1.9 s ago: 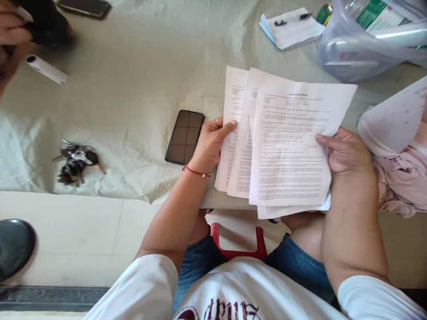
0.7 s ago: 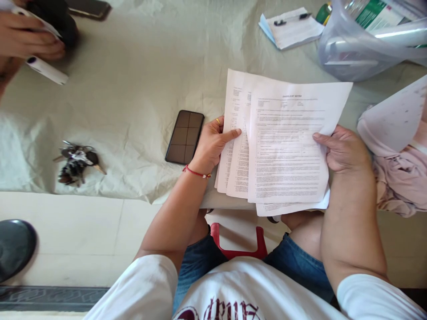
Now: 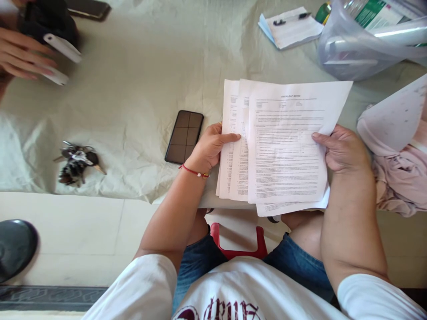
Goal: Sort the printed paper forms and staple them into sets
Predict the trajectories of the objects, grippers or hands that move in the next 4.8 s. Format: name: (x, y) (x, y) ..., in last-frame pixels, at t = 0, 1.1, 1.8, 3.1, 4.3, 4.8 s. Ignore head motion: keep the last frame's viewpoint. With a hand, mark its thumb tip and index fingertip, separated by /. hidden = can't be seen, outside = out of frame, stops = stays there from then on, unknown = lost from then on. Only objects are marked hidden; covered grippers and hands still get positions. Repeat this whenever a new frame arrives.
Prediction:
stack of printed paper forms: (279, 145) (284, 139) (284, 135) (275, 139) stops
left hand: (244, 136)/(240, 127) (242, 129)/(241, 127) (243, 126)/(241, 125) (243, 135)/(239, 129) (245, 134)/(240, 128) (243, 130)/(238, 124)
right hand: (308, 137)/(310, 124) (331, 133)/(340, 119) (320, 131)/(330, 119) (330, 128)/(339, 119) (333, 126)/(342, 121) (302, 135)/(310, 129)

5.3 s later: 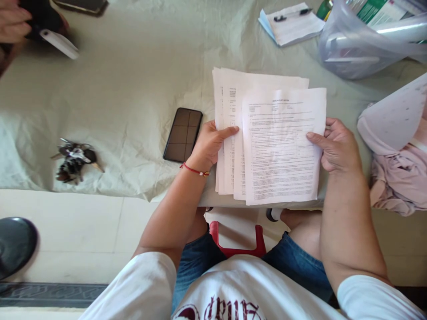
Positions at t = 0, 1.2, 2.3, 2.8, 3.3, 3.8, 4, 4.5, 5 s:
stack of printed paper forms: (272, 139) (270, 136) (349, 65) (319, 82) (313, 79) (305, 83) (306, 87) (309, 79) (307, 76)
left hand: (243, 128)/(239, 122) (252, 127)/(248, 126) (260, 142)/(256, 130) (261, 155)/(261, 128) (256, 149)/(261, 130) (252, 155)/(253, 127) (253, 150)/(254, 126) (252, 146)/(255, 128) (250, 135)/(255, 126)
right hand: (305, 135)/(316, 122) (294, 126)/(304, 128) (335, 123)/(349, 109) (314, 144)/(322, 118) (299, 152)/(306, 122) (304, 142)/(313, 117) (293, 145)/(303, 115) (293, 141)/(303, 116) (291, 141)/(301, 113)

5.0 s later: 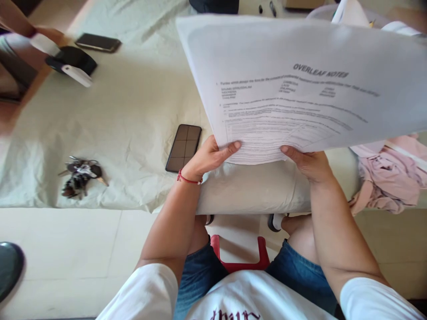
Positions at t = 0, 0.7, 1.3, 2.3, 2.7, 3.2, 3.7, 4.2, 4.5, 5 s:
stack of printed paper forms: (286, 96) (281, 121) (273, 142) (277, 174) (278, 178) (280, 182) (276, 191) (270, 190) stops
left hand: (243, 145)/(248, 137) (252, 131)/(262, 138) (241, 123)/(248, 129) (249, 136)/(252, 149) (256, 143)/(247, 162) (266, 147)/(255, 165) (272, 158)/(253, 174) (269, 153)/(256, 169) (267, 153)/(255, 167) (266, 151)/(256, 166)
right hand: (280, 148)/(286, 124) (308, 135)/(300, 129) (297, 151)/(289, 150) (302, 142)/(296, 148) (307, 131)/(302, 121) (269, 137)/(256, 131) (260, 147)/(258, 154) (264, 145)/(251, 148) (267, 145)/(253, 147) (275, 147)/(275, 158)

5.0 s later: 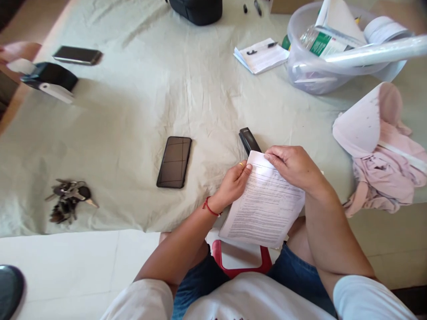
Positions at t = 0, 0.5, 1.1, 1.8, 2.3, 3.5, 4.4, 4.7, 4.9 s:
stack of printed paper forms: (265, 200) (268, 201) (264, 202) (258, 190) (258, 185) (262, 179) (262, 165) stops
left hand: (256, 162)/(249, 175) (254, 159)/(250, 173) (245, 154)/(234, 172) (224, 146)/(218, 163) (221, 142)/(213, 162) (239, 152)/(243, 154) (234, 147)/(242, 155) (237, 150)/(244, 159) (239, 151)/(243, 161)
right hand: (266, 155)/(267, 165) (263, 154)/(256, 159) (268, 159)/(265, 165) (288, 144)/(287, 147) (280, 151)/(282, 152) (286, 147)/(280, 148) (285, 146)/(285, 138) stops

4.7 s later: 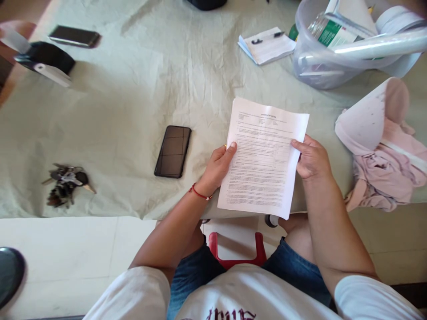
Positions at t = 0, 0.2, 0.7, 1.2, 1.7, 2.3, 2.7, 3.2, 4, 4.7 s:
stack of printed paper forms: (262, 158) (261, 159) (275, 128) (287, 92) (283, 105) (272, 103) (267, 125) (259, 141) (271, 159) (266, 176)
left hand: (237, 141)/(244, 151) (238, 142)/(243, 154) (242, 146)/(236, 160) (241, 157)/(244, 153) (240, 163)/(242, 153) (237, 159)/(243, 156) (232, 141)/(234, 154) (226, 135)/(223, 148) (239, 149)/(234, 160) (232, 150)/(227, 158)
right hand: (286, 139)/(288, 133) (286, 138)/(287, 133) (306, 128)/(302, 122) (297, 142)/(313, 115) (288, 145)/(294, 119) (289, 140)/(288, 134) (285, 143)/(285, 138) (281, 154)/(277, 154) (295, 139)/(294, 141) (288, 156)/(284, 157)

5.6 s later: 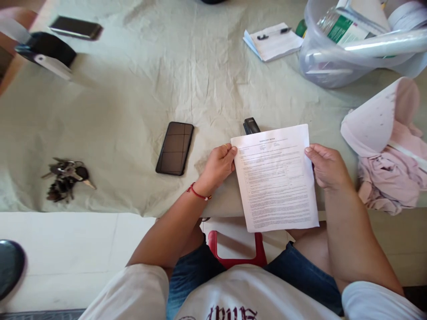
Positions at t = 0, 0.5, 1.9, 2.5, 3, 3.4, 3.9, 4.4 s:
stack of printed paper forms: (276, 178) (277, 176) (278, 170) (279, 177) (278, 182) (279, 182) (281, 185) (282, 186)
left hand: (241, 145)/(233, 158) (246, 151)/(240, 156) (245, 157)/(244, 157) (246, 157)/(243, 162) (239, 148)/(238, 157) (241, 148)/(237, 159) (246, 150)/(241, 161) (240, 157)/(242, 164)
right hand: (301, 147)/(299, 151) (304, 145)/(303, 148) (309, 142)/(309, 144) (304, 146)/(302, 146) (302, 149)/(300, 151) (303, 151)/(300, 150) (307, 144)/(303, 147) (305, 148)/(300, 151)

